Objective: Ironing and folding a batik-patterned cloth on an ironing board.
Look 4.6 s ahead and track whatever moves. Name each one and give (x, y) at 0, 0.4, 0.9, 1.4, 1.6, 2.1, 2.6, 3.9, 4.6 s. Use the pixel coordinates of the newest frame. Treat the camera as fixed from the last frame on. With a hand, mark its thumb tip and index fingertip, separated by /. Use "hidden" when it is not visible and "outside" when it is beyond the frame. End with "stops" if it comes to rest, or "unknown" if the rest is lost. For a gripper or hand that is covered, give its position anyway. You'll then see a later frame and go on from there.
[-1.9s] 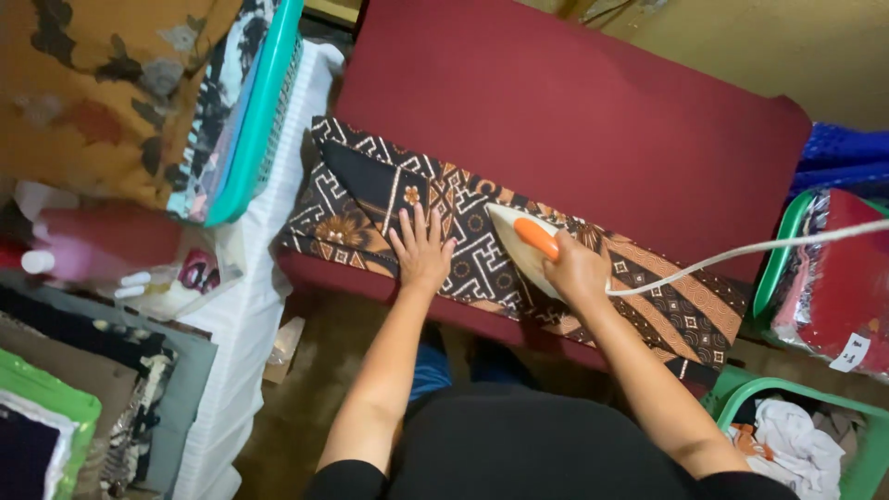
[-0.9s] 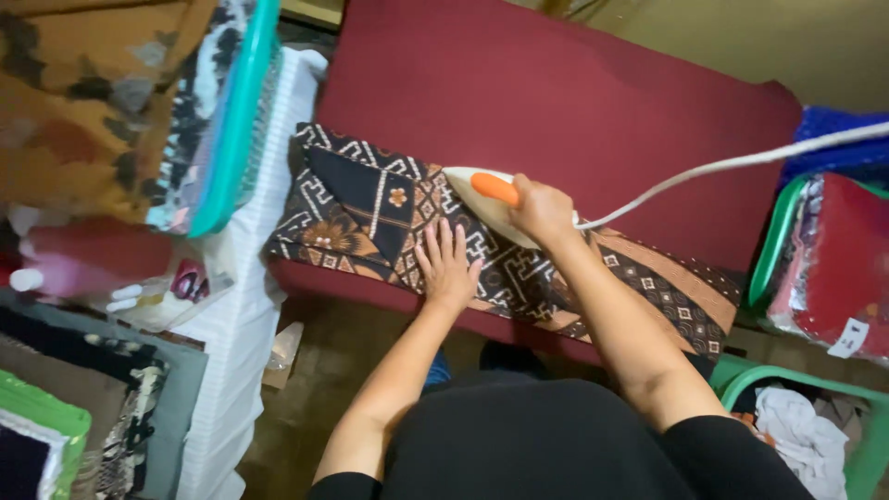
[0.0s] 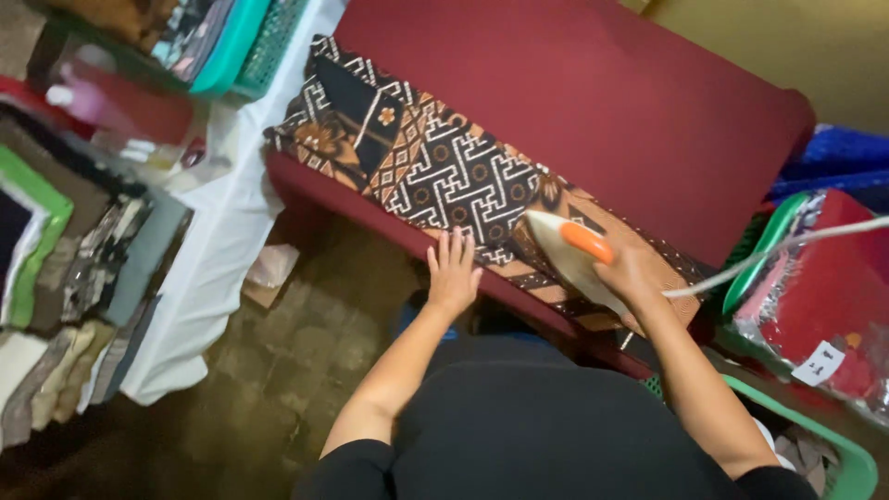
white iron with orange handle: (583, 260) (456, 228) (537, 262) (581, 253) (579, 221) (664, 264) (598, 248) (666, 249) (715, 144)
left hand: (482, 270)/(469, 235) (424, 258)/(396, 231) (480, 229)/(465, 195) (512, 243)/(490, 202) stops
right hand: (599, 263)/(604, 236) (452, 228)/(462, 219) (544, 267)/(551, 256) (599, 261)/(611, 251) (599, 231)/(611, 216) (682, 263)/(696, 256) (617, 256)/(620, 238) (692, 257)/(703, 252) (706, 215)/(720, 200)

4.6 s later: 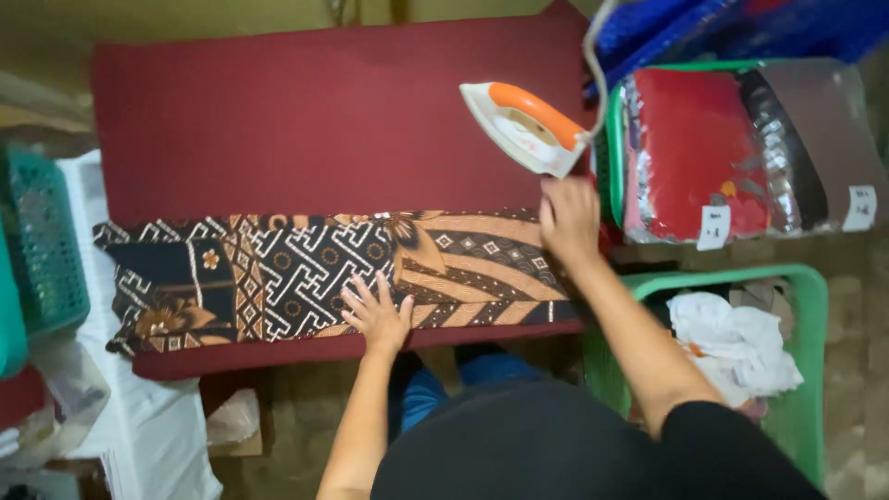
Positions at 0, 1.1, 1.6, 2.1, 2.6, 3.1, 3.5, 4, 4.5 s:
black and brown batik cloth: (344, 278) (362, 268) (363, 267) (380, 269) (399, 265) (413, 276) (471, 256) (435, 276) (267, 317)
left hand: (412, 300)/(378, 273) (557, 324)/(565, 287) (558, 325)/(567, 288) (557, 326)/(567, 288) (559, 325)/(568, 286) (558, 327)/(562, 287) (550, 291)/(543, 251) (388, 314)/(419, 257) (23, 376)/(49, 340)
right hand: (549, 203)/(551, 187) (592, 304)/(579, 293) (586, 307)/(571, 302) (591, 290)/(579, 289) (609, 272)/(602, 268) (608, 305)/(608, 292) (550, 286)/(557, 266) (391, 336)/(399, 302) (157, 391)/(141, 362)

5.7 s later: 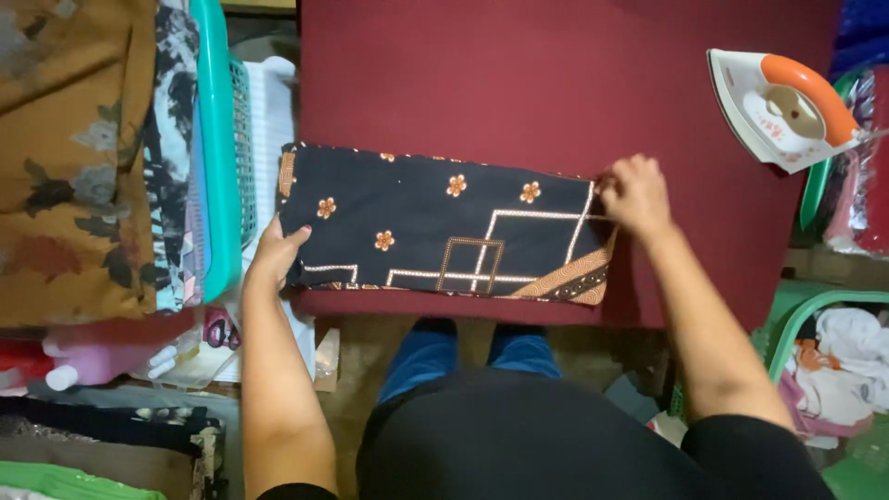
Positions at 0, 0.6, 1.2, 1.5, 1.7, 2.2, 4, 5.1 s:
white iron with orange handle: (781, 108) (781, 108) (781, 108) (781, 108) (781, 108) (781, 108) (765, 147) (395, 280)
black and brown batik cloth: (447, 225) (408, 264) (446, 271) (521, 273) (530, 268) (528, 265) (501, 278) (501, 278)
left hand: (310, 230)/(302, 206) (269, 280)/(266, 262) (302, 289)/(301, 276) (382, 287)/(379, 269) (386, 283)/(381, 262) (381, 286)/(375, 260) (340, 291)/(331, 283) (335, 307)/(327, 302)
right hand: (604, 196)/(606, 185) (555, 260)/(564, 254) (590, 254)/(598, 257) (668, 281)/(677, 277) (665, 303)/(669, 296) (664, 309)/(674, 302) (779, 155)/(792, 143) (393, 292)/(390, 278)

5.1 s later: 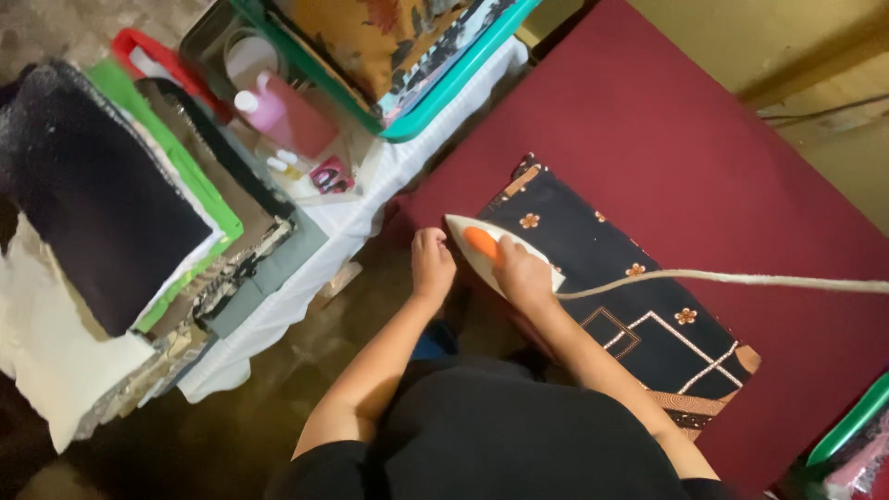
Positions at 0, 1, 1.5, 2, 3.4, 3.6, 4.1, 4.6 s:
white iron with orange handle: (497, 257) (589, 265) (580, 256) (711, 343) (721, 404) (725, 407) (638, 313) (555, 259)
left hand: (441, 245)/(440, 237) (459, 256)/(470, 236) (501, 236)/(511, 202) (523, 235)/(523, 199) (519, 284)/(524, 251) (513, 281)/(517, 248) (485, 282)/(484, 249) (443, 291)/(438, 257)
right hand: (499, 264)/(507, 251) (596, 279)/(610, 274) (572, 264)/(587, 255) (689, 360)/(708, 365) (715, 408)/(733, 414) (721, 410)/(737, 414) (642, 320)/(652, 309) (557, 259)/(566, 245)

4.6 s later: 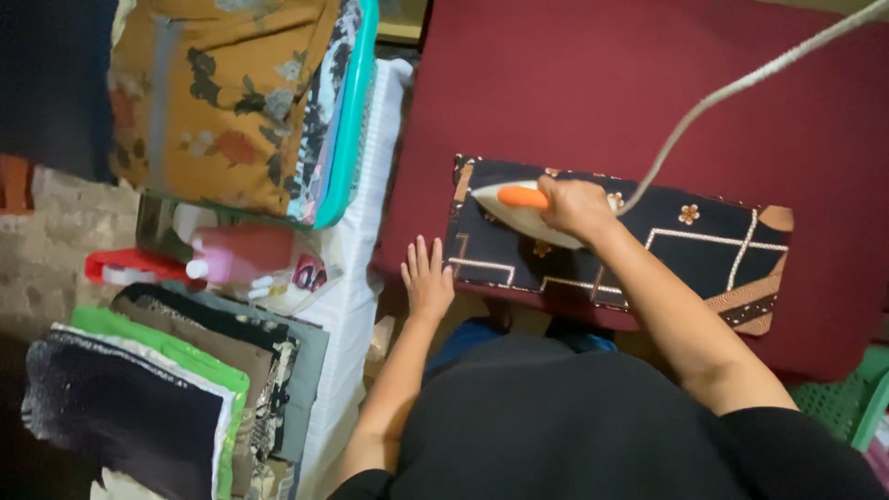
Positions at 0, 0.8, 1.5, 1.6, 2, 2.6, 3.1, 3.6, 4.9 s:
white iron with orange handle: (535, 210) (744, 337) (877, 336) stops
black and brown batik cloth: (618, 246) (618, 246) (618, 246) (619, 271) (617, 273) (663, 261) (578, 230) (542, 230) (513, 215)
left hand: (451, 270)/(436, 239) (557, 268)/(563, 235) (633, 259)/(633, 222) (643, 255)/(644, 219) (641, 251)/(647, 215) (637, 255)/(645, 224) (546, 270)/(548, 267) (495, 201)/(499, 197) (509, 220)/(502, 187)
right hand: (542, 210)/(548, 193) (752, 356)/(778, 355) (829, 331)/(832, 333) (771, 337)/(801, 334) (763, 358)/(776, 342) (765, 318)/(785, 276) (621, 264)/(651, 240) (534, 255)/(544, 229) (601, 190)/(610, 194)

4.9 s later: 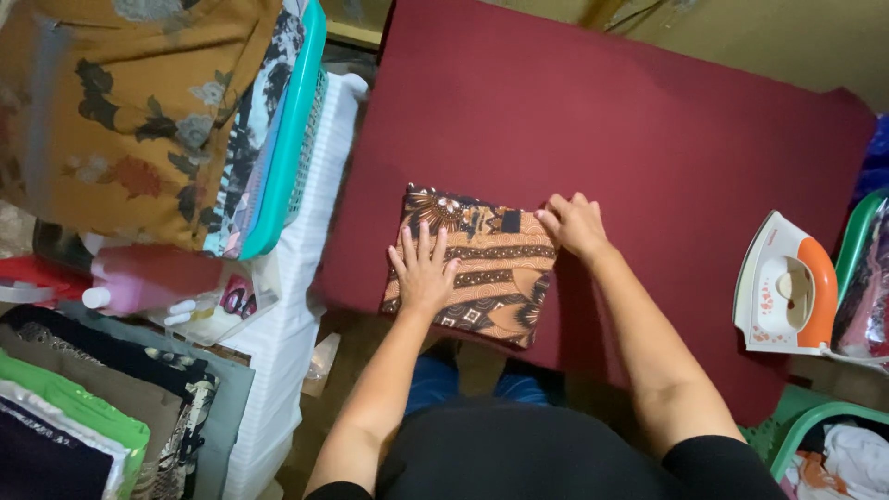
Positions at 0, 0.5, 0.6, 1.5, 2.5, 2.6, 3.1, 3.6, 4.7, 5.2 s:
white iron with orange handle: (785, 289) (785, 289) (785, 289) (802, 320) (394, 287) (394, 286) (466, 302) (435, 257) (420, 213) (406, 212)
left hand: (456, 260)/(441, 227) (451, 242)/(436, 207) (449, 243)/(434, 209) (405, 274)/(395, 257) (365, 314)/(360, 301) (366, 311)/(360, 298) (383, 300)/(377, 268) (391, 304)/(382, 270) (362, 284)/(345, 269) (357, 281)/(344, 267)
right hand: (538, 211)/(547, 211) (511, 243)/(542, 214) (509, 243)/(540, 214) (806, 325)/(853, 319) (381, 293)/(384, 291) (380, 294)/(385, 290) (468, 314)/(465, 306) (427, 252)/(429, 244) (415, 200)/(419, 185) (400, 204)/(399, 193)

